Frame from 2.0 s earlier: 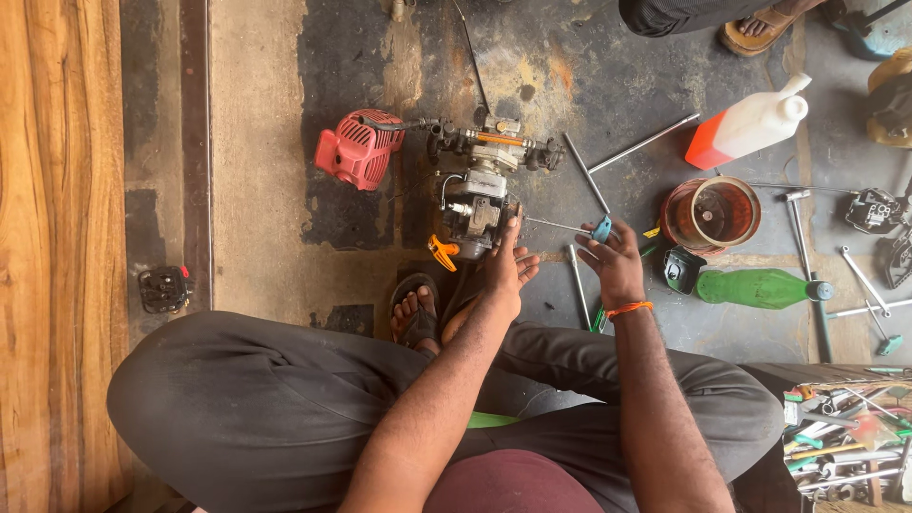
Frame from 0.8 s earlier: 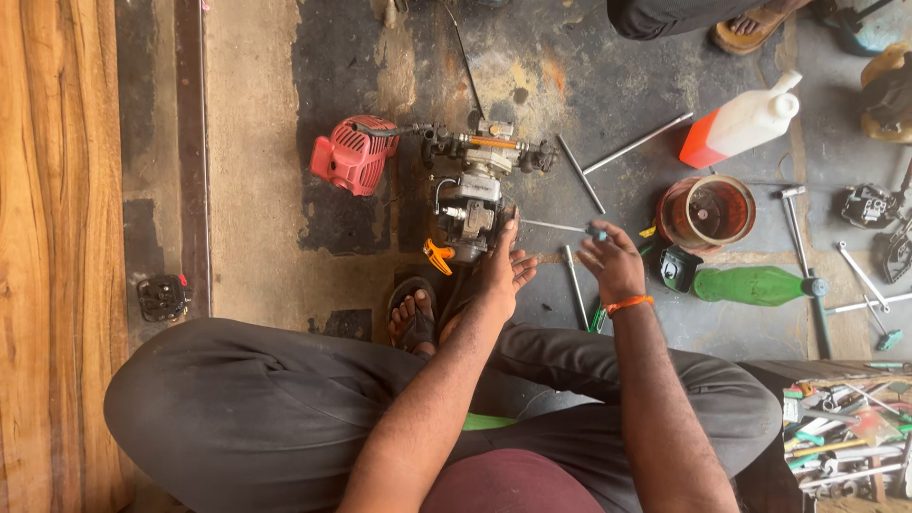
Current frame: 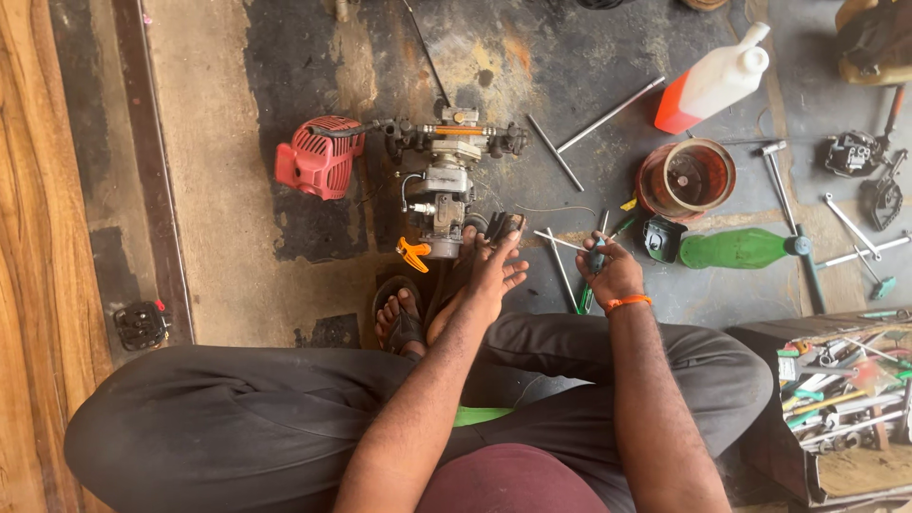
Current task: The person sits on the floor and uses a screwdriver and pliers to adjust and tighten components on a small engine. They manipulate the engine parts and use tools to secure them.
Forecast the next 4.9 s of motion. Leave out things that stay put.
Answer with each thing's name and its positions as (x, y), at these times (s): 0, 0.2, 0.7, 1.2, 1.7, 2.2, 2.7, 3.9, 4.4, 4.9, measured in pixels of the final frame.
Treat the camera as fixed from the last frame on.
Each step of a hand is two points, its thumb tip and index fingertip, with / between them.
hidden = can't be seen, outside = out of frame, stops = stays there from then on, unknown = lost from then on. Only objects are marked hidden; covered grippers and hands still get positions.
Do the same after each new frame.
rusty box-shaped muffler: (503, 228) (501, 231) (525, 226) (503, 164) (479, 164) (487, 166) (489, 166) (530, 201) (563, 203) (515, 185)
left hand: (512, 238)/(502, 235) (514, 241)/(506, 237) (542, 249)/(501, 215) (524, 194)/(476, 157) (515, 188)/(469, 150) (515, 194)/(462, 156) (513, 196)/(458, 160) (552, 230)/(514, 195) (581, 235)/(547, 195) (537, 216)/(492, 176)
right hand: (602, 244)/(593, 228) (597, 241)/(595, 229) (524, 277)/(524, 274) (545, 301)/(548, 282) (516, 329)/(526, 311) (513, 311)/(534, 320) (513, 340)/(521, 333) (509, 299)/(508, 294) (561, 342)/(567, 333) (555, 300)/(552, 302)

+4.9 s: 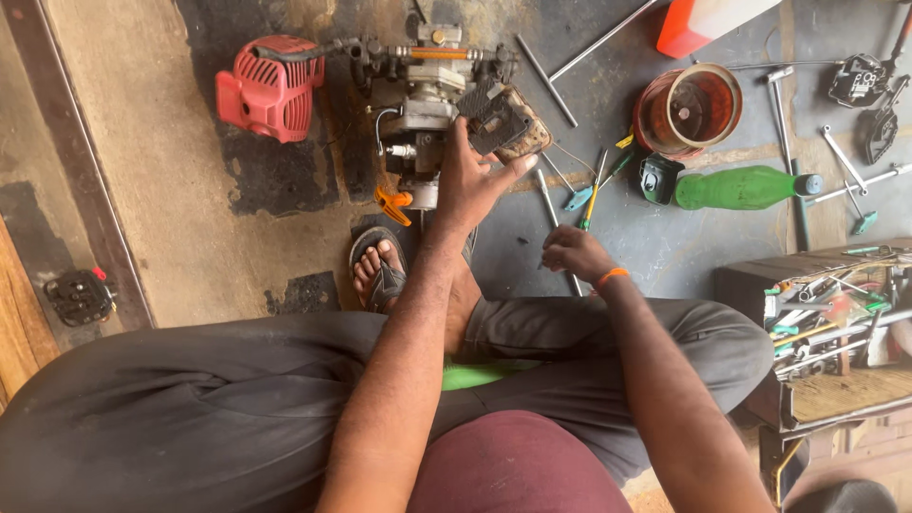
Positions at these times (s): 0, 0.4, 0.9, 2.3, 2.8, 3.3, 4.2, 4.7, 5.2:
rusty box-shaped muffler: (504, 121) (516, 130) (554, 168) (170, 109) (274, 203) (257, 204) stops
pair of long dark bolts: hidden hidden hidden hidden hidden (440, 239) (231, 216) stops
left hand: (530, 157)/(477, 110) (538, 167)/(485, 116) (572, 206)/(530, 147) (241, 194)/(148, 97) (320, 237)/(251, 193) (346, 238)/(335, 229) (206, 220)/(214, 225) (209, 190)/(199, 193) (379, 217)/(392, 222)
right hand: (543, 247)/(539, 248) (535, 274)/(553, 276) (523, 295)/(538, 288) (527, 134)/(541, 154) (527, 127)/(534, 135) (483, 225)/(474, 234) (474, 269)/(474, 252) (697, 280)/(717, 237) (615, 295)/(621, 262)

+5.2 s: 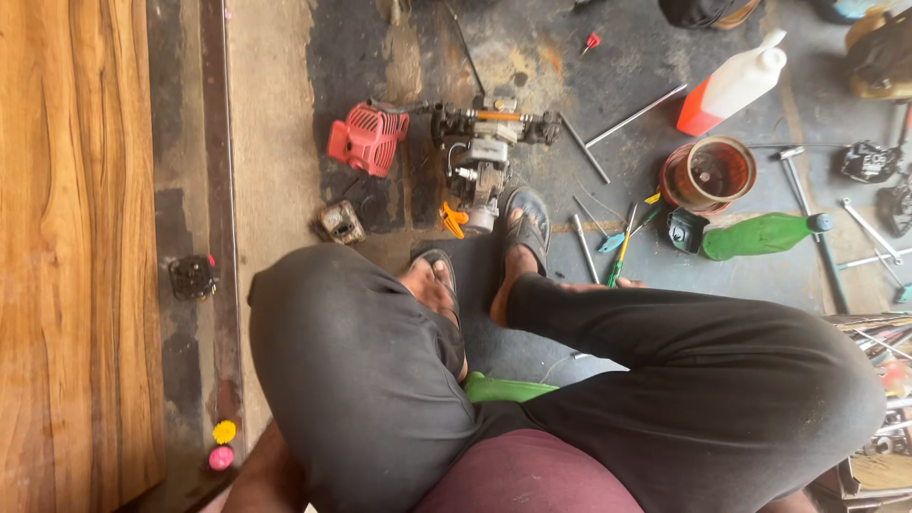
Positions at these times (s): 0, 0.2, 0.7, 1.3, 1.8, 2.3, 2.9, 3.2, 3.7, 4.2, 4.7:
blue T-handle screwdriver: (610, 241) (610, 241) (610, 241) (610, 241) (610, 241) (610, 241) (589, 205) (576, 184) (529, 172) (528, 170) (538, 176)
small engine with orange pull handle: (487, 151) (487, 151) (487, 151) (487, 151) (487, 151) (487, 151) (502, 155) (507, 159) (514, 161) stops
left hand: (433, 251)/(442, 260) (449, 285)/(456, 289) (304, 177)/(288, 144) (407, 191)/(405, 146) (395, 207)/(386, 153) (466, 232)/(479, 144) (512, 218)/(464, 137) (488, 221)/(442, 191) (547, 237)/(506, 218) (552, 228)/(506, 205) (553, 219)/(508, 202)
right hand: (648, 329)/(653, 301) (612, 344)/(612, 322) (628, 315)/(639, 292) (653, 310)/(660, 301) (750, 278)/(735, 280) (616, 238)/(616, 223) (585, 224)/(597, 214) (571, 192)/(587, 193) (527, 181)/(548, 183) (532, 177)/(552, 177) (535, 177)/(552, 187)

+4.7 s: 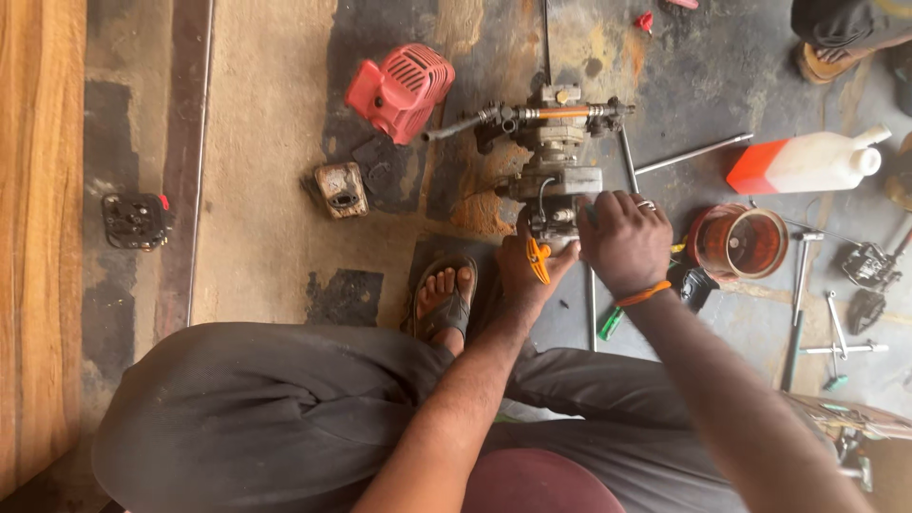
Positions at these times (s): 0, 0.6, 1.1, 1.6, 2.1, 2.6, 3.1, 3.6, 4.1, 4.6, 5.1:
blue T-handle screwdriver: (587, 208) (575, 223) (553, 241) (585, 208) (623, 169) (622, 175) (610, 161) (595, 164) (598, 168) (595, 168) (610, 158)
small engine with orange pull handle: (559, 171) (555, 177) (560, 167) (577, 137) stops
left hand: (575, 241)/(533, 207) (568, 251)/(545, 226) (549, 260)/(525, 215) (537, 209)/(514, 188) (528, 205)/(514, 189) (585, 176)/(595, 143) (579, 181)/(574, 171) stops
right hand: (581, 204)/(595, 221) (575, 216)/(585, 219) (547, 244)/(555, 218) (583, 206)/(606, 172) (606, 170)/(621, 151) (629, 156)/(631, 139) (622, 155)/(630, 147) (607, 164)/(624, 151) (606, 158)/(599, 144) (621, 151)/(611, 138) (628, 160)/(631, 135)

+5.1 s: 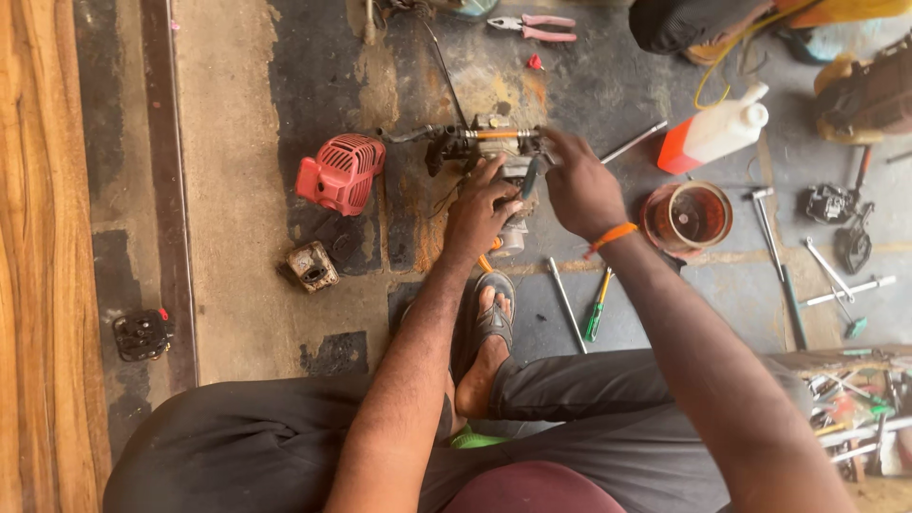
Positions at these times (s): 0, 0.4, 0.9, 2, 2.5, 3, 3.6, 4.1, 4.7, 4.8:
right hand: (541, 174)/(538, 153) (550, 169)/(549, 150) (541, 175)/(546, 163) (546, 172)/(554, 156) (613, 145)/(621, 122) (779, 287)/(792, 260) (553, 329)/(555, 281) (563, 234)/(557, 219) (551, 270)/(550, 265) (549, 271)/(549, 266)

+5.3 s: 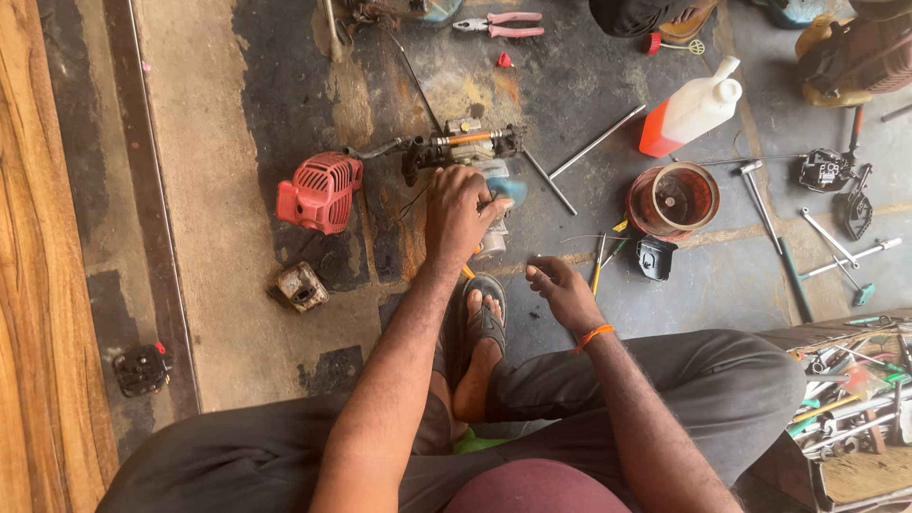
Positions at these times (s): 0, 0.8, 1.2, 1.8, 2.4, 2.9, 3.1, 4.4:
blue T-handle screwdriver: (504, 188) (493, 165) (555, 217) (539, 183) (525, 178) (514, 172) (518, 173) (484, 217)
small engine with orange pull handle: (476, 168) (476, 168) (476, 168) (476, 168) (476, 168) (476, 168) (476, 168) (468, 196)
left hand: (509, 206)/(488, 191) (502, 190)/(494, 194) (537, 231)/(530, 229) (476, 232)/(459, 231) (452, 227)/(448, 238) (341, 285)/(335, 287) (353, 260)/(345, 266) (494, 263)/(476, 248)
right hand: (530, 270)/(533, 264) (535, 254)/(530, 245) (544, 220)/(527, 211) (531, 186)/(534, 188) (516, 181)/(521, 166) (503, 175)/(523, 169) (501, 169)/(529, 176) (491, 218)/(497, 208)

